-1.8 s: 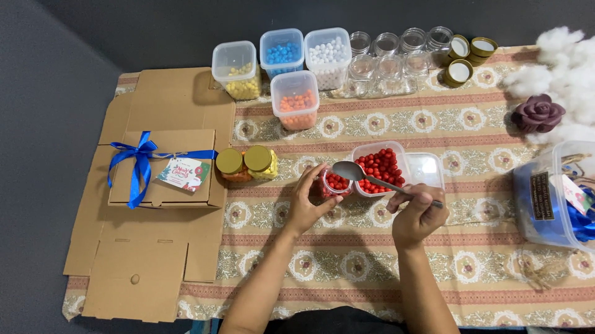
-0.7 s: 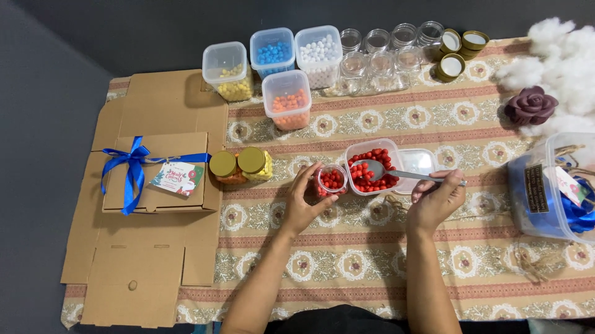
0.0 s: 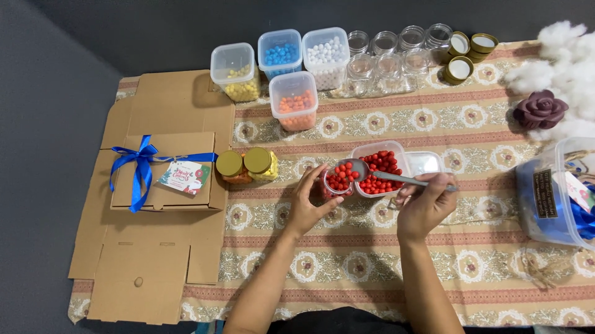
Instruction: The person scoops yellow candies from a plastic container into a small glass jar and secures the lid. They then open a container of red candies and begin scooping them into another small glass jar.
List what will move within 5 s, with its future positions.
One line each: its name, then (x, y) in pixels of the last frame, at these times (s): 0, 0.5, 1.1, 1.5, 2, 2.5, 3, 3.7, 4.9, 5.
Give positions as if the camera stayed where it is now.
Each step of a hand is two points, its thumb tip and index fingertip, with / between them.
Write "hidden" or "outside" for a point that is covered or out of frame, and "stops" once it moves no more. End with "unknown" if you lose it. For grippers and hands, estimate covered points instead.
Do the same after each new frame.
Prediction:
metal spoon: (390, 177) (399, 181) (401, 179) (397, 183) (409, 182) (393, 185) (407, 187) (422, 183) (403, 186) (401, 185)
right hand: (451, 178)/(420, 181) (460, 205)/(428, 195) (447, 185)/(424, 185) (441, 185)/(418, 189) (466, 187)/(439, 191) (451, 206)/(420, 197) (455, 192)/(427, 193) (483, 187)/(449, 189) (444, 191)/(420, 192) (447, 187)/(422, 189)

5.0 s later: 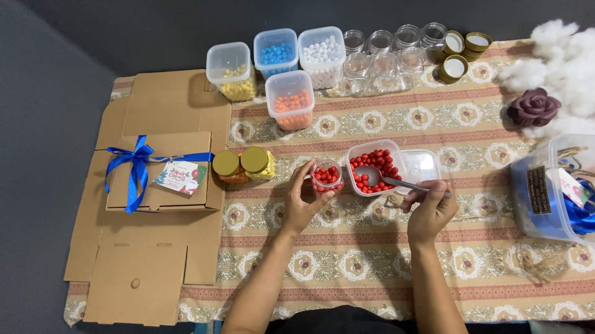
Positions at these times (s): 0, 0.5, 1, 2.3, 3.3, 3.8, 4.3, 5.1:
metal spoon: (398, 183) (409, 181) (400, 178) (395, 176) (373, 185) (404, 180) (395, 183) (404, 178)
right hand: (444, 184)/(419, 187) (466, 182)/(439, 186) (461, 178)/(430, 183) (444, 179)/(421, 181) (414, 193)/(392, 192) (442, 193)/(422, 190) (440, 187)/(416, 189) (465, 185)/(433, 186)

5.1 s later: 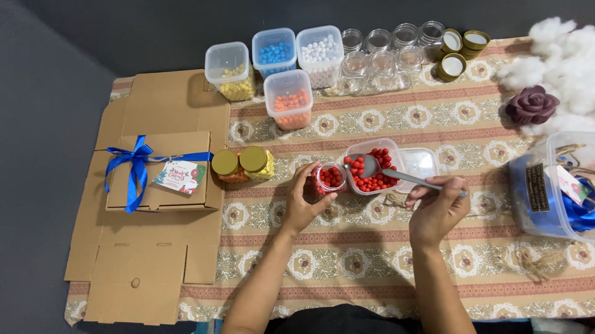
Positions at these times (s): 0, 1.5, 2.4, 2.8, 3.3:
right hand: (463, 183)/(431, 184) (456, 188)/(429, 192) (432, 210)/(409, 195) (423, 201)/(410, 191) (437, 184)/(414, 185)

